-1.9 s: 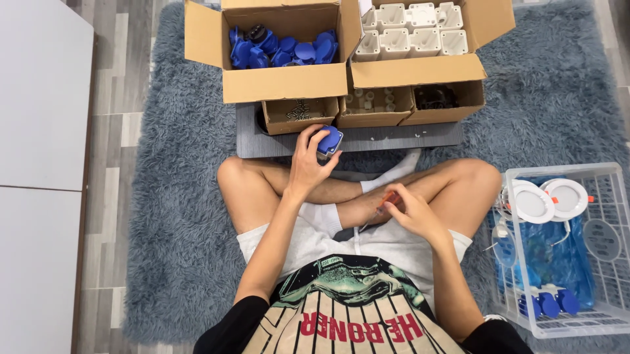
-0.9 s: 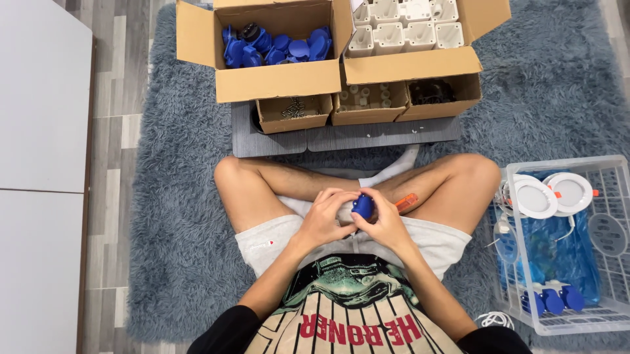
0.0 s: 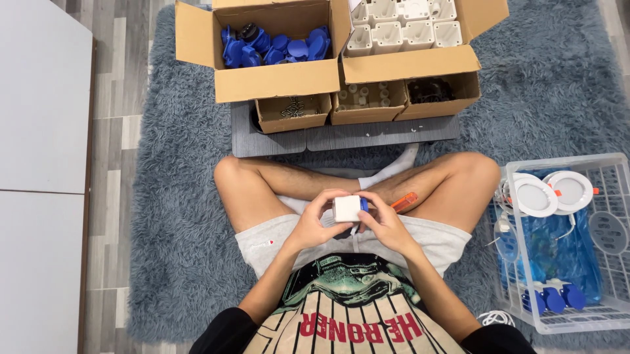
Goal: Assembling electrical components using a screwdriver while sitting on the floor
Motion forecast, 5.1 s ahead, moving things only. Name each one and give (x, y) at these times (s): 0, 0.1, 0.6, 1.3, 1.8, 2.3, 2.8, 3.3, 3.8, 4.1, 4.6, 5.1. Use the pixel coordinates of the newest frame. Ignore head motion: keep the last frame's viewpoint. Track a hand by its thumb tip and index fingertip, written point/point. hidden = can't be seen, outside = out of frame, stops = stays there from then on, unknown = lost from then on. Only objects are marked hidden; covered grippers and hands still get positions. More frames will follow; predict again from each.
left hand: (353, 227)/(348, 194) (354, 230)/(350, 196) (350, 223)/(348, 195) (352, 228)/(345, 192) (342, 214)/(342, 193) (352, 229)/(346, 199) (343, 216)/(346, 197) (352, 234)/(345, 197) (342, 219)/(343, 197) (348, 227)/(343, 197) (347, 223)/(342, 192) (347, 222)/(344, 195)
right hand: (359, 214)/(355, 195) (358, 215)/(356, 195) (355, 216)/(354, 192) (356, 217)/(358, 186) (353, 227)/(358, 191) (354, 219)/(351, 192) (348, 233)/(352, 197) (357, 220)/(354, 191) (352, 231)/(356, 195) (355, 223)/(354, 192) stops

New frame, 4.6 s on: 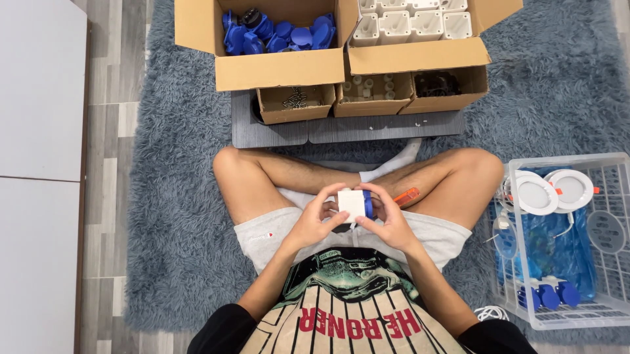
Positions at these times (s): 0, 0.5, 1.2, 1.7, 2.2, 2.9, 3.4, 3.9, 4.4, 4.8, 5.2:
assembled blue and white socket: (354, 205) (352, 205) (351, 205) (354, 207) (354, 205) (350, 213) (353, 207) (353, 208) (365, 210) (428, 214) (614, 254)
left hand: (349, 217)/(345, 186) (349, 215)/(347, 189) (347, 215)/(346, 188) (352, 220)/(348, 191) (353, 224)/(349, 195) (346, 214)/(352, 192) (357, 230)/(353, 191) (351, 222)/(348, 185) (363, 228)/(361, 200) (378, 239)/(385, 207) (358, 216)/(361, 197)
right hand: (355, 220)/(360, 184) (357, 216)/(357, 190) (355, 221)/(356, 190) (353, 223)/(359, 187) (359, 215)/(358, 188) (352, 228)/(352, 197) (361, 217)/(359, 184) (357, 229)/(363, 190) (368, 230)/(371, 187) (419, 230)/(429, 201) (586, 259)/(625, 248)

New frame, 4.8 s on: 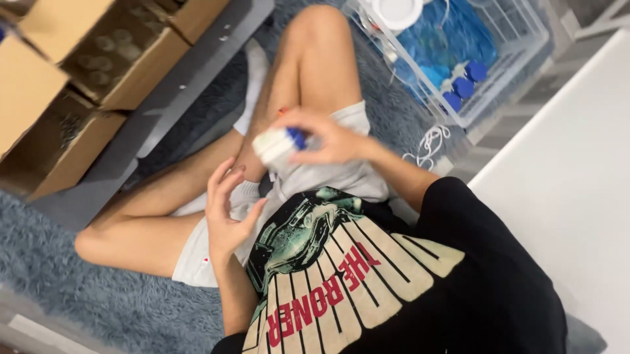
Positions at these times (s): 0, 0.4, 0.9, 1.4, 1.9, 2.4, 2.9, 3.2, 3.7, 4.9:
assembled blue and white socket: (279, 145) (457, 20) (455, 66) (450, 74) (453, 78) stops
blue socket cover with black core: outside outside outside outside outside outside outside outside outside (136, 233)
left hand: (268, 197)/(243, 169) (244, 184)/(228, 165) (211, 177)/(195, 166) (223, 149)/(207, 136) (245, 98)/(224, 93) (241, 90)/(235, 86) (224, 154)/(219, 135) outside outside (123, 202)/(157, 186)
right hand: (289, 160)/(272, 127) (441, 43)/(461, 7) (456, 71)/(454, 51) (438, 71)/(444, 66) (390, 81)/(393, 64) (275, 101)/(288, 56) (265, 78)/(276, 33) (260, 78)/(270, 36) (259, 76)/(266, 34) (122, 44)/(132, 34)

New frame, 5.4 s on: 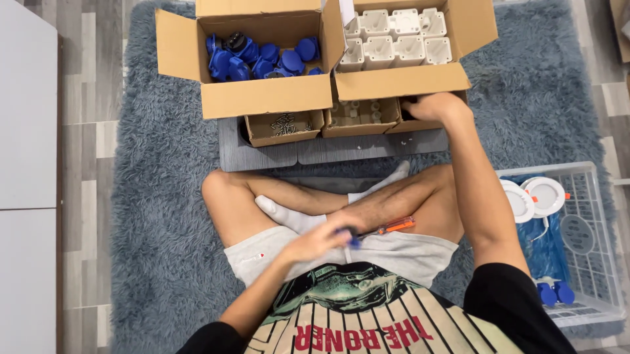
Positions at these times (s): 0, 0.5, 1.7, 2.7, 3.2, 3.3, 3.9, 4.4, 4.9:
blue socket cover with black core: (348, 237) (316, 158) (323, 144) (327, 152) (328, 147) (327, 147) (327, 148) (327, 148) (329, 156)
black rubber gasket: hidden (418, 104) (340, 175) (326, 145) (328, 144) (327, 143) (327, 146) (326, 147) (329, 152)
left hand: (346, 231)/(360, 219) (324, 170)/(328, 149) (327, 169)/(331, 172) (321, 157)/(321, 157) (320, 156)/(322, 156) (319, 156)/(322, 157) (329, 160)/(319, 145) (329, 162)/(316, 141) (330, 166)/(320, 146)
right hand: (398, 103)/(418, 102) (429, 107)/(425, 102) (345, 172)/(348, 168) (336, 154)/(333, 151) (337, 153)/(335, 154) (337, 154)/(335, 154) (337, 156)/(336, 155) (336, 156)/(335, 155) (341, 152)/(339, 146)

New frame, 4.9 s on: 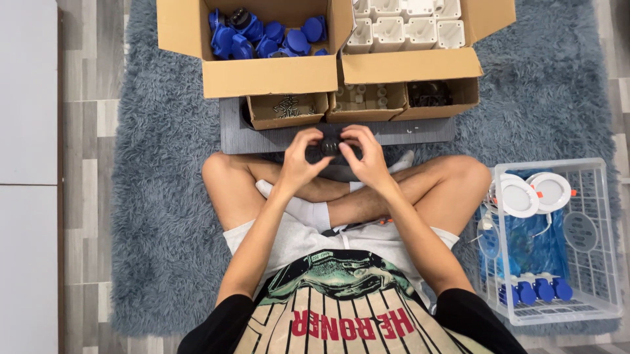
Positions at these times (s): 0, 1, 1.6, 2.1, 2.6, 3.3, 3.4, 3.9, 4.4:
blue socket cover with black core: (330, 147) (344, 168) (348, 173) (343, 173) (311, 170) (313, 169) (313, 170) (314, 176) (343, 204)
black rubber gasket: (330, 143) (344, 168) (351, 170) (344, 172) (312, 165) (312, 164) (313, 166) (317, 175) hidden
white plastic socket housing: (359, 33) (359, 33) hidden hidden (379, 36) (431, 54) (442, 83) (373, 187) (345, 210)
left hand: (330, 156)/(321, 136) (335, 168)/(337, 166) (350, 193)/(341, 154) (344, 194)/(334, 155) (318, 186)/(300, 160) (308, 177)/(302, 154) (309, 172)/(305, 154) (321, 192)/(310, 159) (344, 214)/(346, 192)
right hand: (342, 143)/(340, 137) (355, 162)/(353, 159) (361, 164)/(360, 159) (356, 165)/(355, 160) (376, 33)/(391, 27) (450, 66)/(450, 49) (484, 87)/(458, 80) (370, 191)/(378, 171) (341, 216)/(347, 185)

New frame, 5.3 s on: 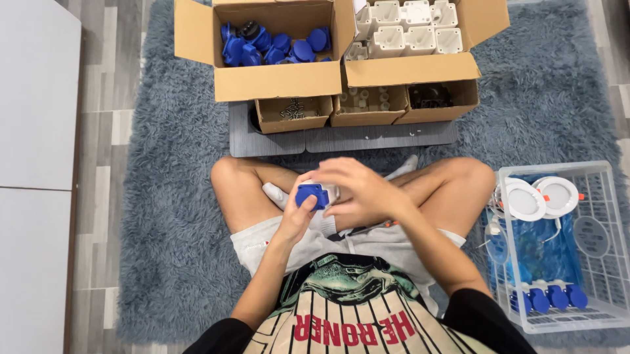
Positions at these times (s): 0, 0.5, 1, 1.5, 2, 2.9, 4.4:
blue socket cover with black core: (311, 197) (304, 207) (307, 211) (291, 208) (299, 203) (315, 215) (323, 218)
white plastic socket housing: (324, 193) (316, 197) (319, 203) (308, 204) (313, 197) (318, 200) (336, 218)
small translucent cable plug: hidden hidden hidden (363, 89) (334, 203) (337, 204) hidden
left hand: (316, 193)/(314, 171) (312, 204)/(309, 184) (313, 207)/(313, 189) (292, 202)/(302, 189) (306, 199)/(304, 185) (336, 219)/(319, 193) (337, 230)/(337, 207)
right hand: (324, 214)/(314, 178) (344, 96)/(353, 95) (345, 97)/(353, 92) (361, 98)/(355, 81) (339, 207)/(332, 200) (337, 207)/(335, 200) (372, 212)/(379, 212)

